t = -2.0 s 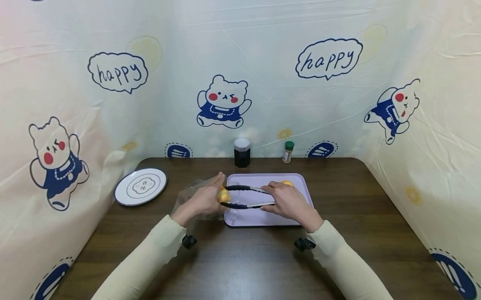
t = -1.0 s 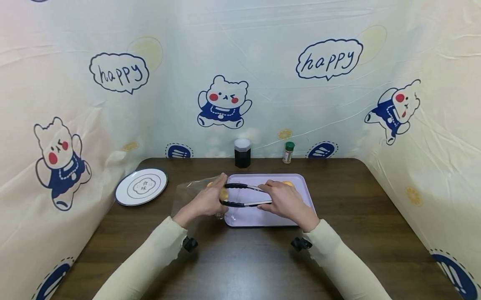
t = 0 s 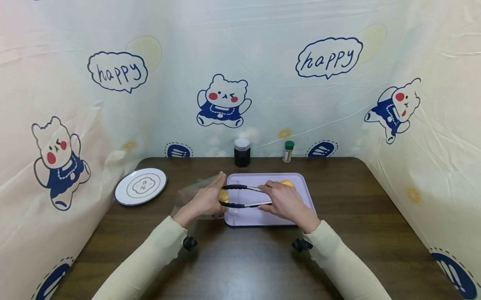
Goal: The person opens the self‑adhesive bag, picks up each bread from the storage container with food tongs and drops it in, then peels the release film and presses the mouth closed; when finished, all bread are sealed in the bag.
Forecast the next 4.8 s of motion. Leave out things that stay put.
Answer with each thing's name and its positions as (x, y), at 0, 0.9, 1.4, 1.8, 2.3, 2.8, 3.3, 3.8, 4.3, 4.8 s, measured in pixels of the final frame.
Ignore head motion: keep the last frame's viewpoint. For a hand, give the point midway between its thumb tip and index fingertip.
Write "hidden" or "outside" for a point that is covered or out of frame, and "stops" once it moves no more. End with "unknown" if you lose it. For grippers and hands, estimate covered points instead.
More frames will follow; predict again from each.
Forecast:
black and silver food tongs: (248, 196) (254, 196) (280, 189) (301, 189) (310, 194) (311, 195) (298, 193) (278, 197) (265, 201) (262, 197)
orange-striped croissant: (286, 184) (286, 184) (286, 184) (286, 184) (286, 184) (284, 190) (270, 189) (248, 196) (233, 201) (232, 198)
right hand: (252, 199) (257, 198) (283, 194) (304, 194) (313, 198) (314, 199) (303, 198) (284, 200) (270, 202) (267, 198)

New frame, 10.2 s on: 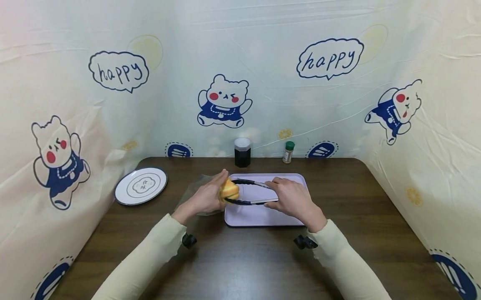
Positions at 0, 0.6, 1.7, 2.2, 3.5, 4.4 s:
black and silver food tongs: (254, 193) (254, 192) (310, 180) (330, 184) (334, 191) (337, 197)
clear self-adhesive bag: (204, 194) (205, 194) (211, 194) hidden (215, 189) (226, 183)
pale yellow twisted bread: hidden hidden hidden hidden (217, 196) (226, 190)
orange-striped croissant: (229, 190) (228, 188) (226, 190) hidden (225, 183) (236, 175)
right hand: (259, 196) (258, 196) (310, 189) (330, 195) (326, 186) (272, 186)

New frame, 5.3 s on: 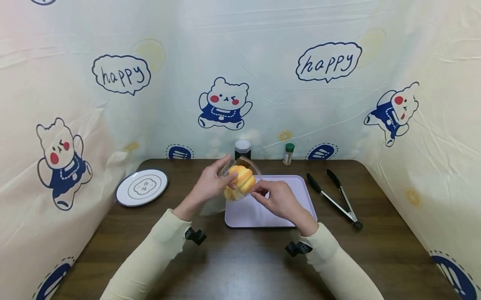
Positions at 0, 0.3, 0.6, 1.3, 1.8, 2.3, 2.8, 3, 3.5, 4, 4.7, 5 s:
clear self-adhesive bag: (233, 186) (237, 186) (238, 188) (238, 195) (240, 194) (248, 192) (254, 191) (255, 191) (247, 189) (241, 182) (236, 172) (234, 173)
pale yellow twisted bread: (233, 193) (235, 195) (238, 197) (240, 200) (241, 200) (258, 198) (265, 195) (264, 197) (251, 195) (242, 189) (240, 178) (238, 178)
orange-striped croissant: (241, 178) (242, 179) (241, 178) (240, 180) (239, 179) (245, 186) (249, 185) (249, 186) (246, 181) (241, 173) (237, 161) (234, 161)
left hand: (228, 163) (225, 164) (222, 166) (221, 166) (221, 167) (216, 164) (223, 174) (224, 175) (225, 169) (219, 157) (212, 147) (208, 146)
right hand: (244, 195) (245, 193) (246, 190) (247, 187) (248, 185) (258, 177) (260, 173) (262, 172) (265, 169) (266, 167) (240, 206) (240, 208)

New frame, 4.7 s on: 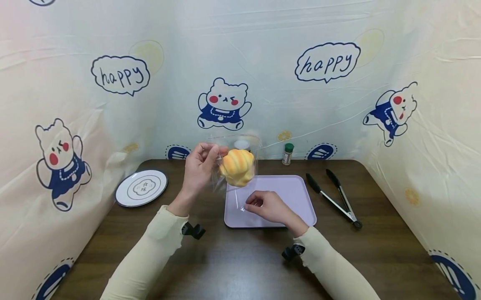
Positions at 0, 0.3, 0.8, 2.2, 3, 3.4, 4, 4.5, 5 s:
clear self-adhesive bag: (235, 172) (233, 173) (231, 171) (248, 176) (248, 181) (240, 186) (236, 190) (236, 192) (236, 195)
pale yellow twisted bread: (240, 178) (238, 178) (239, 178) (256, 183) (257, 185) (248, 191) (247, 196) stops
orange-striped croissant: (237, 162) (233, 161) (233, 160) (249, 168) (243, 185) (234, 191) (236, 194) stops
left hand: (211, 148) (207, 147) (205, 146) (216, 156) (220, 156) (228, 159) (232, 162) (234, 164) (236, 166)
right hand: (239, 206) (240, 208) (248, 206) (265, 161) (270, 165) (270, 163) (247, 164) (235, 161) (235, 163)

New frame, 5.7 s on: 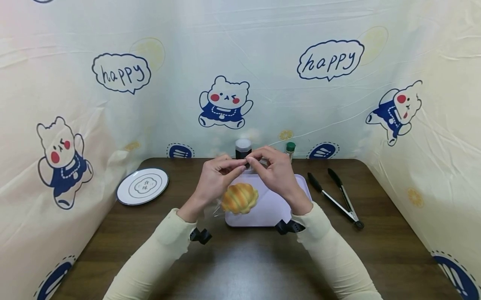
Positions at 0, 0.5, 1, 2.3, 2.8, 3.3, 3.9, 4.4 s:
clear self-adhesive bag: (238, 194) (237, 194) (239, 189) (232, 181) (233, 180) (217, 183) stops
pale yellow twisted bread: (252, 198) (250, 200) (253, 195) (242, 190) (243, 188) (225, 190) (229, 192) (230, 192)
orange-striped croissant: (238, 197) (237, 199) (239, 193) (228, 186) (230, 185) (212, 187) (218, 188) (218, 188)
thin clear release film strip: hidden hidden (257, 154) (301, 154) (307, 157) (317, 165) (339, 198) (331, 213)
left hand: (238, 165) (238, 164) (233, 163) (213, 154) (210, 154) stops
right hand: (241, 160) (241, 158) (256, 148) (318, 147) (327, 153) (337, 153) (336, 175) (330, 188)

